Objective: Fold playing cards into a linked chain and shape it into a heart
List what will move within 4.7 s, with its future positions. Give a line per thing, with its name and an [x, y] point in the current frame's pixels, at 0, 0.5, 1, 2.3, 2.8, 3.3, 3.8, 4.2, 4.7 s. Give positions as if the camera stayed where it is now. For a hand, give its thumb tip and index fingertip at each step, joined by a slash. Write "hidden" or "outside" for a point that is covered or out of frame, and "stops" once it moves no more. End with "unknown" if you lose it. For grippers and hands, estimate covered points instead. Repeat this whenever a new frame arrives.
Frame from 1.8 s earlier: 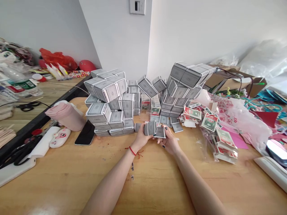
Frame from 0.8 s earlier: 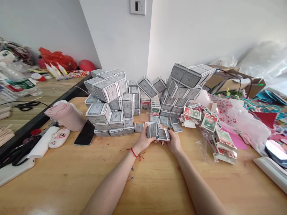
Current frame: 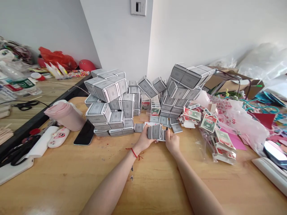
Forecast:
chain of folded playing cards: [156, 133] [156, 134] [155, 133] [157, 137] [156, 128] [164, 129] [155, 128] stops
left hand: [160, 139]/[154, 130] [155, 135]/[153, 128] [153, 135]/[153, 124] [152, 133]/[151, 126] [154, 131]/[157, 127] [157, 134]/[159, 126] [150, 128]/[155, 130] [152, 129]/[155, 124] [150, 128]/[153, 125]
right hand: [167, 130]/[170, 141] [168, 129]/[170, 140] [179, 127]/[177, 135] [173, 128]/[172, 128] [166, 134]/[164, 130] [165, 134]/[162, 129] [164, 134]/[163, 133] [164, 134]/[162, 132] [163, 137]/[162, 136]

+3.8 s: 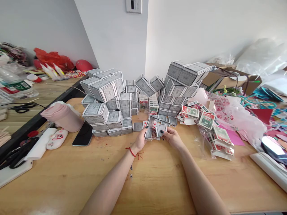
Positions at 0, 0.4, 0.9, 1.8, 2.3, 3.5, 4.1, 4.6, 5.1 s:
chain of folded playing cards: [153, 127] [154, 127] [153, 128] [152, 127] [152, 127] [146, 129] [147, 131] [144, 127] [147, 123]
left hand: [149, 127]/[153, 128] [150, 127]/[153, 123] [148, 127]/[152, 124] [149, 127]/[153, 124] [148, 126]/[151, 123] [143, 127]/[144, 121] [143, 127]/[146, 122] [141, 124]/[144, 123] [144, 125]/[145, 121]
right hand: [163, 132]/[162, 131] [162, 133]/[160, 130] [161, 135]/[160, 134] [161, 134]/[159, 133] [160, 134]/[157, 134] [151, 143]/[148, 137] [149, 143]/[147, 136] [159, 133]/[156, 132] [153, 135]/[154, 126]

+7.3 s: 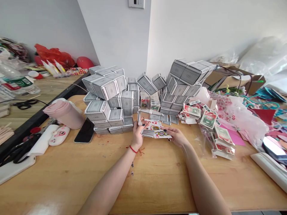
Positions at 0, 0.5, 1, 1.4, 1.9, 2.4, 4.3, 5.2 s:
chain of folded playing cards: [144, 115] [147, 114] [143, 114] [146, 115] [150, 117] [141, 114] [160, 124] [147, 115]
queen playing card: [162, 134] [157, 133] [155, 134] [154, 134] [153, 134] [152, 131] hidden hidden
left hand: [143, 126]/[142, 119] [145, 125]/[143, 120] [143, 123]/[143, 121] [143, 124]/[144, 125] [145, 124]/[145, 125] [141, 122]/[143, 122] [154, 130]/[153, 128] [147, 126]/[149, 123]
right hand: [166, 131]/[162, 129] [162, 130]/[161, 128] [159, 131]/[159, 131] [157, 131]/[156, 131] [156, 131]/[156, 131] [159, 131]/[156, 133] [158, 130]/[157, 139] [171, 126]/[170, 125]

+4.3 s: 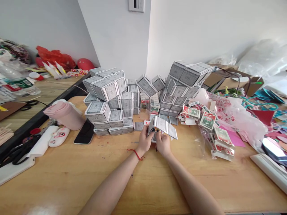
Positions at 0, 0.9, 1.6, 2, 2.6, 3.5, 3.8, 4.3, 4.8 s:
chain of folded playing cards: [159, 125] [147, 116] [152, 118] [152, 118] [155, 119] [155, 117] [154, 117] [155, 117] [158, 123]
folded gray-backed playing card: hidden [173, 121] [172, 121] [173, 121] [175, 122] [166, 127] [163, 128] [161, 129] [159, 129]
left hand: [154, 131]/[153, 129] [146, 127]/[148, 124] [150, 129]/[149, 127] [151, 129]/[149, 129] [151, 128]/[153, 125] [145, 125]/[147, 121] [143, 124]/[148, 123] [143, 124]/[148, 124] [146, 125]/[150, 124]
right hand: [158, 131]/[157, 140] [171, 127]/[169, 126] [169, 127]/[170, 123] [171, 126]/[172, 122] [170, 127]/[175, 121] [164, 132]/[168, 122] [158, 135]/[163, 124] [161, 132]/[162, 123] [160, 131]/[159, 131]

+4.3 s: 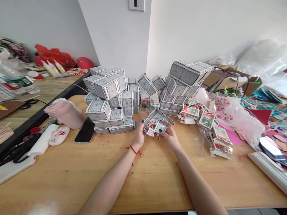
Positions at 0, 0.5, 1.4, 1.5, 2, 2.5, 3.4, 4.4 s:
chain of folded playing cards: [155, 116] [158, 122] [163, 124] [163, 123] [163, 124] stops
left hand: [143, 123]/[148, 123] [146, 124]/[150, 123] [150, 126]/[152, 123] [151, 127]/[153, 122] [152, 128]/[156, 122] [148, 126]/[153, 121] [148, 126]/[153, 120] [147, 125]/[151, 119]
right hand: [161, 130]/[162, 122] [160, 130]/[159, 130] [161, 130]/[158, 130] [161, 131]/[158, 128] [161, 135]/[164, 133] [159, 135]/[160, 131] stops

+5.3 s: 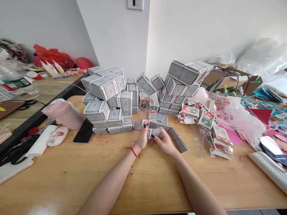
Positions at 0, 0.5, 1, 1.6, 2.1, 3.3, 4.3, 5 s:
chain of folded playing cards: [161, 127] [160, 126] [161, 128] [160, 128] [159, 126] [161, 131] [151, 138] [152, 138]
folded gray-backed playing card: [157, 133] [156, 134] [155, 135] [151, 135] [149, 134] [148, 138] [138, 153] [138, 153]
folded gray-backed playing card: [163, 119] [163, 119] [163, 119] [163, 119] [163, 119] [163, 119] [163, 119] [169, 121]
right hand: [154, 136]/[155, 133] [152, 137]/[154, 133] [152, 138]/[155, 134] [151, 140]/[152, 134] [170, 132]/[170, 126] [173, 135]/[165, 135] [167, 127]/[161, 128] [169, 124]/[171, 119]

